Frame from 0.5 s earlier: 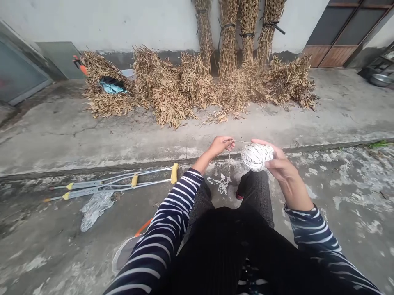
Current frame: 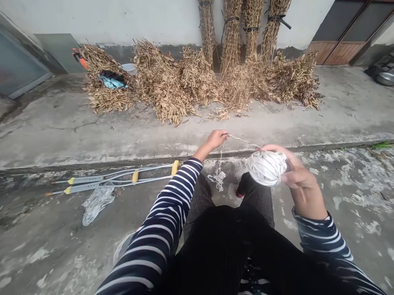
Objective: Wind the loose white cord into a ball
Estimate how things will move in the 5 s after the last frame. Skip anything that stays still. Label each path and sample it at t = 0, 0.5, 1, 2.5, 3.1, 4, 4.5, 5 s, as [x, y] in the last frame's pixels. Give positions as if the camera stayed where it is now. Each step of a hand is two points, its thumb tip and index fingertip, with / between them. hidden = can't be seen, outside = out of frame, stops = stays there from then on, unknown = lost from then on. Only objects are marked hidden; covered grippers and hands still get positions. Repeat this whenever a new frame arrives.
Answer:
ball of white cord: [267, 167] [302, 132] [259, 128] [313, 78] [255, 110] [310, 51] [353, 2] outside
left hand: [226, 136]/[229, 139] [223, 154]/[224, 157] [247, 145]/[250, 139] [224, 150]/[225, 150] [248, 122]/[248, 126] [238, 147]/[237, 151] [233, 102]/[236, 105] [239, 126]/[238, 129]
right hand: [278, 181]/[261, 151] [307, 142]/[310, 115] [266, 129]/[259, 117] [327, 78]/[330, 64] [260, 109]/[254, 101] [305, 56]/[322, 33] unknown

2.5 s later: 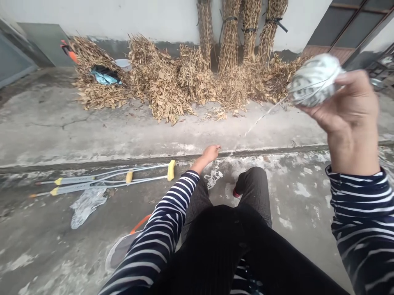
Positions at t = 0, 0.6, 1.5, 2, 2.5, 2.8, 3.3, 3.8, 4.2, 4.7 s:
ball of white cord: [315, 80] [256, 110] [311, 54] [352, 9] outside [306, 46] [264, 96] [252, 118] [240, 151] [244, 164]
left hand: [222, 150]/[224, 150] [248, 122]/[247, 126] [237, 147]/[236, 151] [233, 102]/[236, 105] [239, 126]/[238, 129] [240, 156]/[236, 158] [231, 172]/[229, 177] [249, 168]/[246, 175] [216, 108]/[219, 107] [217, 139]/[217, 140]
right hand: [328, 81]/[330, 67] [262, 109]/[255, 102] [305, 59]/[323, 38] unknown

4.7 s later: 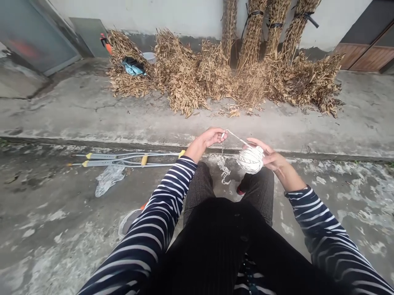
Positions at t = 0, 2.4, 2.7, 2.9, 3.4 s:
ball of white cord: [251, 159] hidden hidden [272, 79] [284, 89]
left hand: [227, 132]/[227, 133] [220, 143]/[221, 141] [240, 122]/[243, 117] [263, 92]/[266, 88] [261, 113]/[262, 121]

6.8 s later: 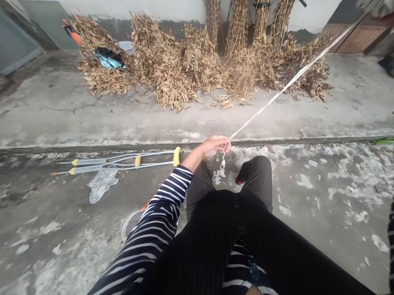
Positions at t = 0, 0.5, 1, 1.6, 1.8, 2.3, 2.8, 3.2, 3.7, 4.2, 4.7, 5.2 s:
ball of white cord: hidden hidden hidden [256, 117] [253, 121] [258, 122] [270, 119] [285, 106] [263, 112] [275, 114] [272, 118] [267, 111]
left hand: [232, 141]/[229, 146] [232, 98]/[235, 105] [225, 137]/[223, 135] [247, 127]/[247, 116] [246, 130]/[248, 129] [247, 133]/[247, 137] [242, 138]/[245, 140] [244, 152]/[245, 152] [259, 123]/[257, 127] [253, 130]/[252, 133] [254, 145]/[253, 145] [259, 148]/[257, 151]

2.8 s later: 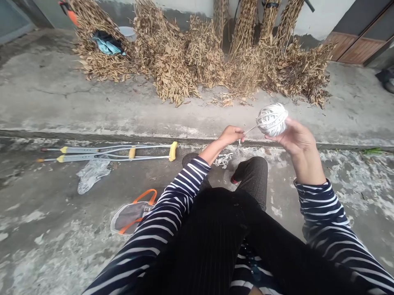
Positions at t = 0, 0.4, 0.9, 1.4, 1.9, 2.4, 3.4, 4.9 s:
ball of white cord: [272, 120] [291, 107] [267, 112] [278, 116] [276, 118] [272, 111] [268, 107] [273, 92]
left hand: [242, 137]/[244, 140] [243, 152]/[244, 152] [261, 123]/[258, 127] [255, 129]/[253, 133] [254, 145]/[253, 145] [260, 148]/[257, 151] [249, 125]/[251, 114] [248, 134]/[251, 133]
right hand: [280, 120]/[272, 111] [294, 118]/[295, 92] [266, 118]/[269, 104] [288, 117]/[274, 103] [280, 128]/[273, 107] [267, 127]/[271, 100] [260, 123]/[269, 94] [271, 97]/[271, 81]

